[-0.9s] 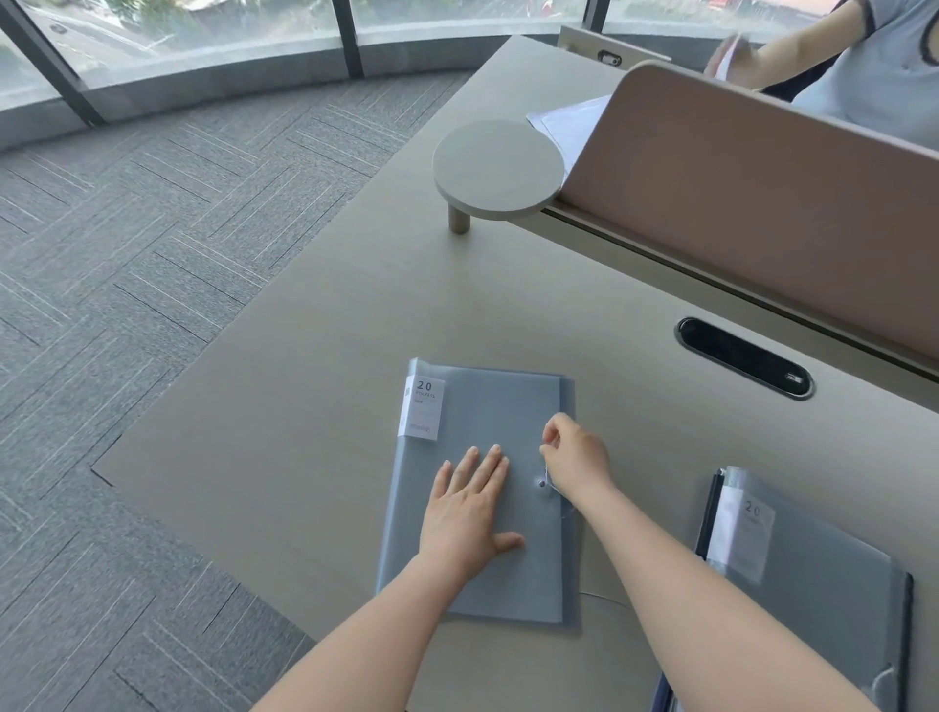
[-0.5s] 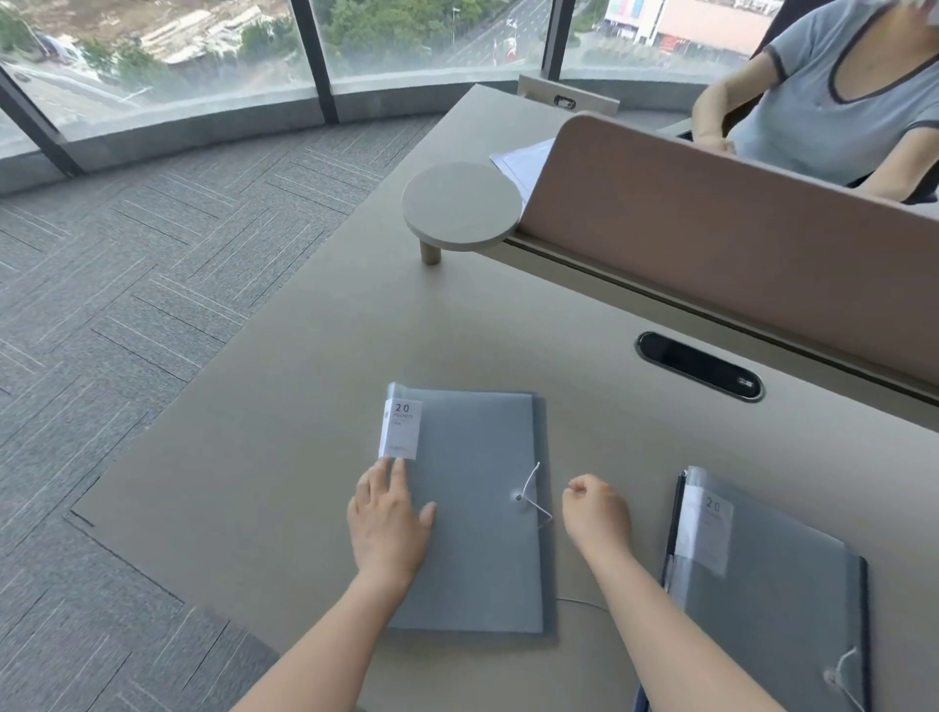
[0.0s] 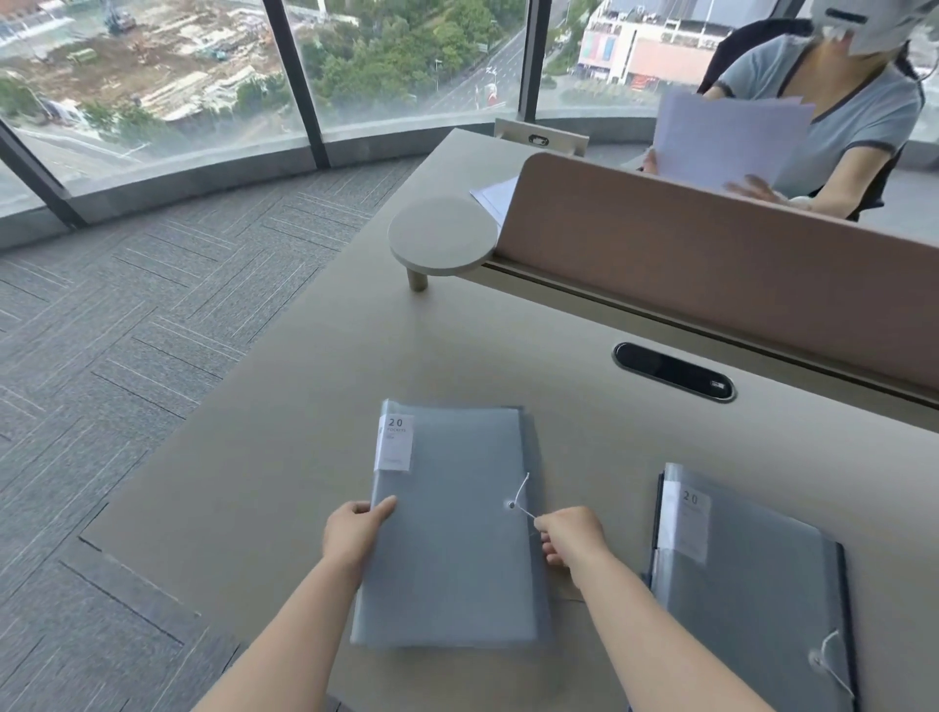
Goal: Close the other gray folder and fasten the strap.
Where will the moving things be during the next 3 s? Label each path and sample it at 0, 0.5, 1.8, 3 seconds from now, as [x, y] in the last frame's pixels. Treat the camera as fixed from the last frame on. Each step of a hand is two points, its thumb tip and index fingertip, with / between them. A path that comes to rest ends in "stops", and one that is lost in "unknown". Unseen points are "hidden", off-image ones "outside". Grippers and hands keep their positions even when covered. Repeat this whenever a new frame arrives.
gray folder with white label and elastic strap: [450, 526] [486, 490] [776, 658] [741, 636]
left hand: [397, 503]/[385, 517] [416, 463]/[411, 472] [697, 601]/[706, 602] [682, 592]/[675, 600]
right hand: [538, 537]/[541, 537] [572, 491]/[579, 502] [867, 689]/outside [837, 705]/outside

